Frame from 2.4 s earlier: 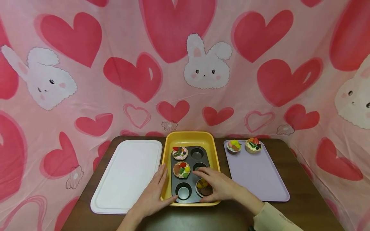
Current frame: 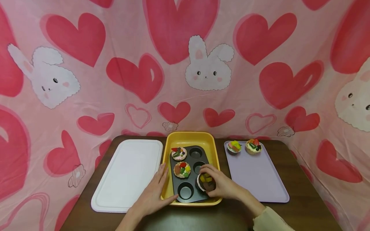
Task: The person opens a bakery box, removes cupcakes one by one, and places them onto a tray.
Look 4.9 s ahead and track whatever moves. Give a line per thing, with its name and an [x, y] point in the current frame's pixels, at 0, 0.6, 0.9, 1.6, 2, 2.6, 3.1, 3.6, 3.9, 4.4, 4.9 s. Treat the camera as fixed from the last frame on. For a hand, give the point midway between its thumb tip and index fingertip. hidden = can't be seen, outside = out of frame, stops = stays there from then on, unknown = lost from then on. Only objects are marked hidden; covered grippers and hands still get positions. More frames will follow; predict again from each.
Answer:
chocolate cupcake with fruit topping: [206, 182] [208, 178] [209, 174] [211, 171] [217, 169] [228, 168] [237, 167] [248, 164] [254, 162] [258, 163] [259, 162]
right hand: [202, 185] [204, 182] [205, 178] [212, 173] [218, 172] [229, 171] [238, 171] [251, 168] [256, 165] [261, 165] [263, 165]

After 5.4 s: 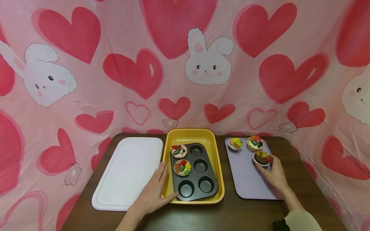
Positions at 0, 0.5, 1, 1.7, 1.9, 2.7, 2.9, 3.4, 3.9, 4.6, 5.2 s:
right hand: [266, 162] [266, 164] [263, 159] [234, 149] [227, 151] [195, 153] [193, 153] [184, 149] [178, 150] [177, 154] [178, 154]

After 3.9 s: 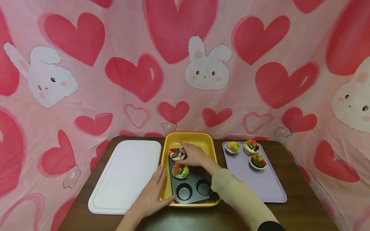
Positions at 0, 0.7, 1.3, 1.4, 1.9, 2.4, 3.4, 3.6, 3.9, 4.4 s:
pink-frosted cupcake with strawberry: [177, 154] [177, 154] [177, 154] [177, 154] [177, 153] [177, 151] [185, 150] [191, 151] [199, 152] [217, 152]
right hand: [177, 153] [176, 156] [176, 156] [176, 156] [177, 156] [176, 152] [184, 153] [189, 152] [197, 153] [215, 153]

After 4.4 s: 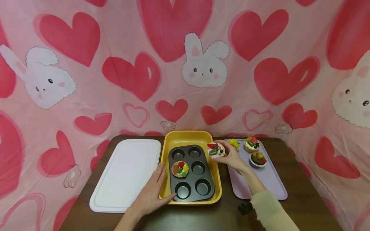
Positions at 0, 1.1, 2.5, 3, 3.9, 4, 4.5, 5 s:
pink-frosted cupcake with strawberry: [216, 150] [235, 156] [236, 158] stops
right hand: [214, 151] [236, 158] [238, 159] [238, 162] [242, 155] [241, 153] [221, 156] [197, 169]

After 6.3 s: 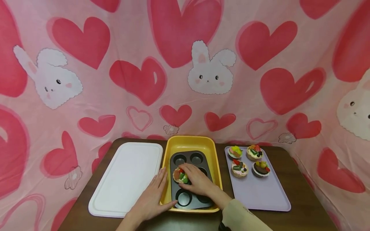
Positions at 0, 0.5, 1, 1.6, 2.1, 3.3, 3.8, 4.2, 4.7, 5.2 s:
cupcake with red, green, yellow and brown toppings: [181, 176] [182, 175] [182, 175] [184, 173] [186, 169] [202, 165] [220, 174] [237, 183] [258, 191] [266, 191]
right hand: [178, 177] [178, 177] [180, 177] [182, 175] [184, 171] [200, 167] [219, 175] [237, 186] [259, 193] [269, 193]

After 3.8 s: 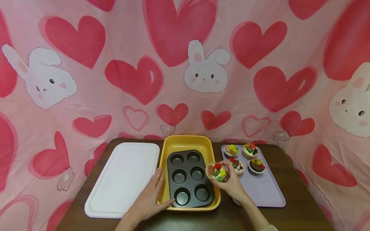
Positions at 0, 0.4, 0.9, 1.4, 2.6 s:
cupcake with red, green, yellow and brown toppings: [217, 172] [233, 181] [254, 188] [262, 188] [262, 188]
right hand: [216, 173] [233, 183] [255, 190] [265, 190] [266, 192]

